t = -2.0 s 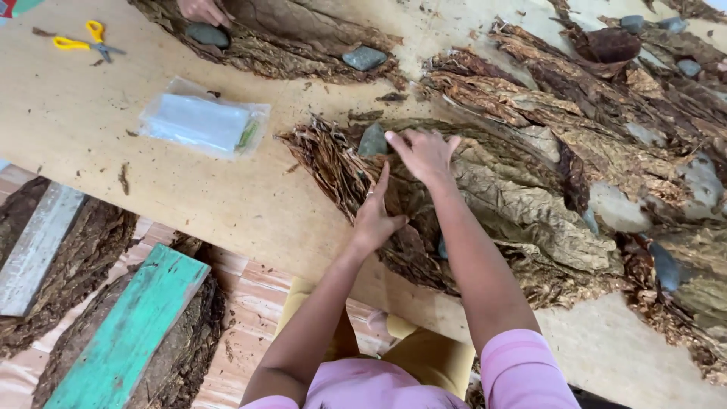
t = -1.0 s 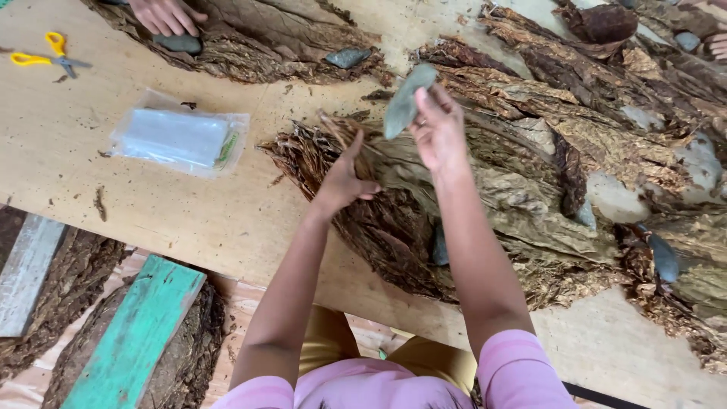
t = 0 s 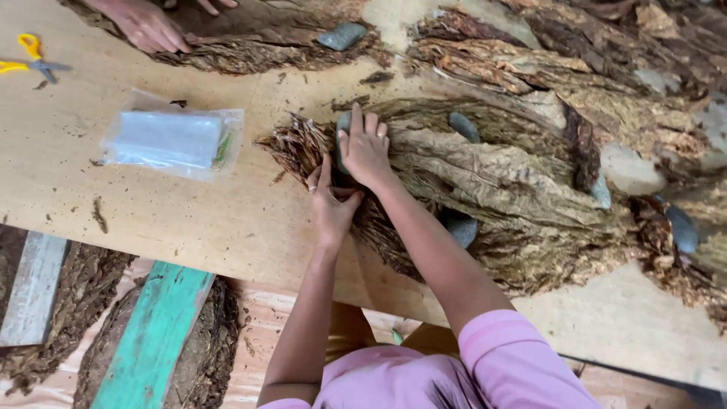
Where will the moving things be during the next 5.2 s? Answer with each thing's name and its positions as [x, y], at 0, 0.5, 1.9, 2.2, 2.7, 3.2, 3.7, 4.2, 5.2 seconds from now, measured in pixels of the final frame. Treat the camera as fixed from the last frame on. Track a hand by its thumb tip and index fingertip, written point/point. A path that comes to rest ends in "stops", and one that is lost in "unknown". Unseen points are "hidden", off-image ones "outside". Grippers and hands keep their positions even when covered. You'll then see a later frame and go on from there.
small oval grey stone: [463, 126] [463, 126] hidden [456, 129] [532, 80] [464, 125] [459, 132] stops
dark grey stone: [460, 231] [460, 231] [460, 231] [460, 231] [460, 231] [460, 231] [460, 231] [445, 224] [513, 229]
broad olive-brown tobacco leaf: [483, 176] [482, 176] [460, 176] [474, 182] [469, 166] [461, 174] [481, 166] [484, 176] [493, 173]
left hand: [358, 197]/[324, 156] [390, 201]/[408, 179] [457, 121]/[453, 121] [461, 159]/[465, 151] [460, 102]/[450, 115] [454, 103]/[450, 106] [461, 195]/[464, 177] [455, 159]/[446, 164] [480, 215]/[478, 214]
right hand: [342, 131]/[356, 108] [459, 151]/[453, 142] [477, 192]/[474, 187] [453, 127]/[460, 125] [527, 71]/[534, 64] [452, 121]/[469, 124] [455, 110]/[479, 105] [435, 233]/[451, 208] [535, 202]/[519, 209]

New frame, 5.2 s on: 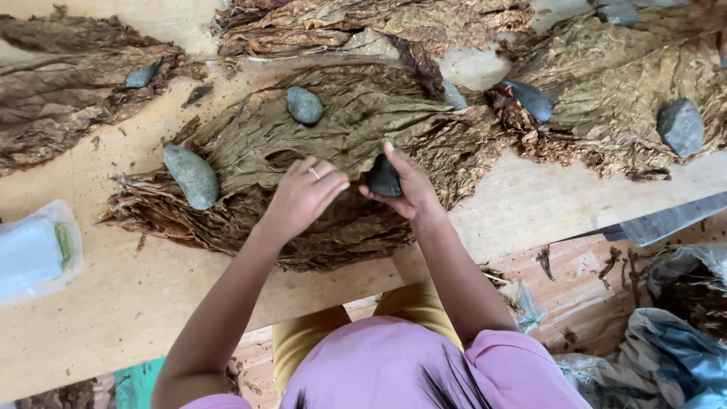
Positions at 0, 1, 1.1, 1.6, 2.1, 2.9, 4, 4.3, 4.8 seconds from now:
dark grey stone: [384, 177] [403, 172] [370, 158] [339, 181] [348, 184] stops
broad olive-brown tobacco leaf: [335, 136] [334, 156] [330, 154] [325, 148] [321, 149] [318, 153] [314, 154] [316, 154] [329, 149]
left hand: [344, 182]/[342, 181] [345, 217]/[343, 220] [345, 217]/[343, 220] [345, 209]/[341, 211] [285, 205]/[283, 175] [280, 203]/[281, 195] [265, 203]/[269, 204] [266, 221]/[268, 224] [316, 190]/[302, 168]
right hand: [387, 144]/[381, 156] [378, 182]/[375, 174] [350, 172]/[344, 161] [338, 213]/[322, 194] [334, 206]/[337, 200] [334, 197]/[337, 196] [295, 205]/[291, 200] [293, 231]/[295, 229] [287, 264]/[292, 236]

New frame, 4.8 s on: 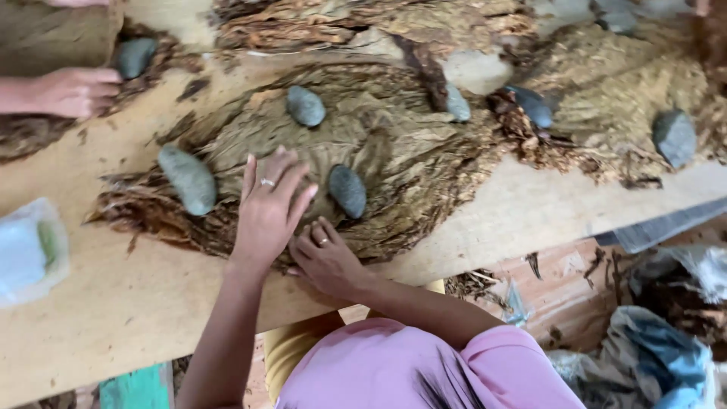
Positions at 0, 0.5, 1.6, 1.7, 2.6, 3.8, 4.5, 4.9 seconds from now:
left hand: [317, 193]/[303, 169] [334, 188]/[312, 146] [356, 188]/[336, 136] [388, 170]/[373, 122] [432, 186]/[432, 149] [430, 191]/[441, 148] [434, 196]/[447, 147] [454, 171]/[464, 140]
right hand: [284, 267]/[289, 238] [433, 149]/[439, 159] [446, 135]/[456, 142] [448, 135]/[457, 145] [389, 98]/[392, 97] [431, 107]/[446, 84] [447, 102]/[458, 103] [444, 94]/[457, 95]

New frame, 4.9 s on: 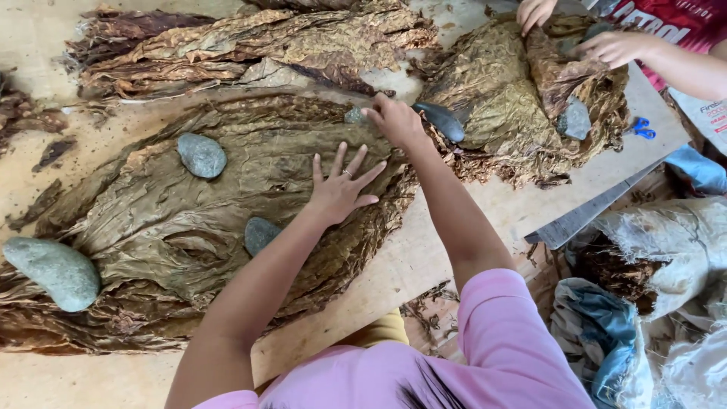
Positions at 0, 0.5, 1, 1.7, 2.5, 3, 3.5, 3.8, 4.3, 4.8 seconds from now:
pale speckled stone: [357, 116] [378, 93] [380, 151] [388, 152] stops
broad olive-brown tobacco leaf: [241, 195] [241, 195] [241, 195] [245, 195] [242, 199] [242, 200] [234, 210] [234, 210] [234, 210] [250, 192]
left hand: [379, 198]/[384, 165] [377, 200]/[385, 165] [380, 203]/[388, 180] [343, 278]/[354, 244] [314, 243]/[314, 242] [324, 263]/[325, 266] [251, 272]/[252, 248] [239, 294]/[206, 252] [152, 157]/[135, 149] [144, 149]/[135, 148]
right hand: [360, 117]/[374, 115] [360, 103]/[390, 82] [368, 158]/[379, 135] [348, 205]/[346, 196] [335, 230]/[334, 221] [351, 245]/[346, 241] [260, 265]/[241, 230] [254, 284]/[253, 229] [258, 279]/[256, 225] [258, 278]/[256, 223]

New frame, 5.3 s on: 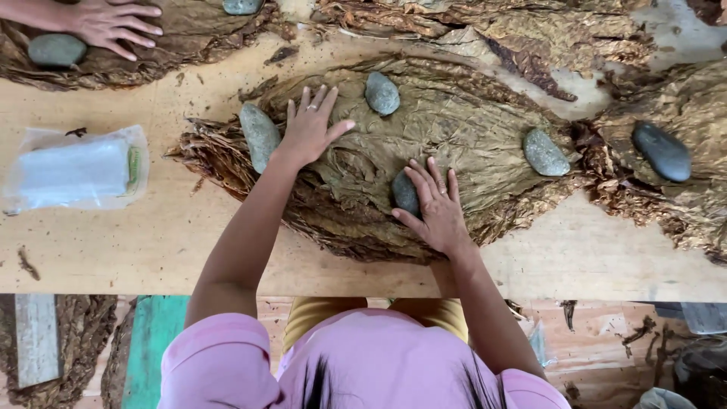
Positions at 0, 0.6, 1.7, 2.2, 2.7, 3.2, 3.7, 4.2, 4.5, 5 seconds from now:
crumpled golden-tan tobacco leaf: [477, 14] [477, 14] [477, 14] [477, 14] [477, 14] [477, 14] [477, 14] [477, 14] [471, 2] outside
left hand: [355, 120]/[338, 92] [350, 112]/[328, 92] [372, 121]/[352, 82] [357, 175]/[353, 94] [356, 172]/[350, 92] [356, 171]/[349, 93] [355, 173]/[348, 94] [356, 171]/[349, 93] [358, 172]/[349, 93] [370, 137]/[349, 81]
right hand: [389, 214]/[405, 168] [336, 204]/[336, 181] [324, 239]/[328, 199] [336, 232]/[331, 198] [429, 41]/[432, 24] [397, 69]/[392, 64] [462, 18]/outside [469, 12]/outside outside outside

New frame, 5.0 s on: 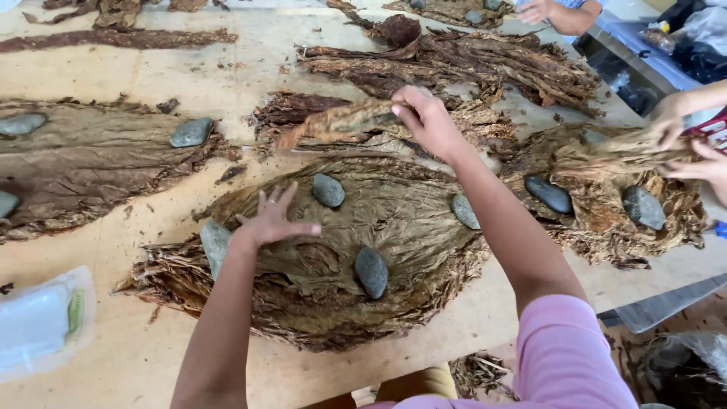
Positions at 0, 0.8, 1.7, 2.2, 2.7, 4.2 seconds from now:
crumpled golden-tan tobacco leaf: [369, 116] [305, 166] [356, 138] [566, 99] [356, 217] [371, 231]
left hand: [326, 229]/[297, 187] [335, 200]/[332, 195] [356, 115]/[347, 121] [566, 62]/[570, 80] [326, 258]/[298, 249] [256, 263]/[255, 262]
right hand: [394, 111]/[392, 109] [352, 199]/[351, 188] [400, 136]/[404, 133] [530, 92]/[550, 95] [314, 212]/[326, 201] [198, 240]/[215, 225]

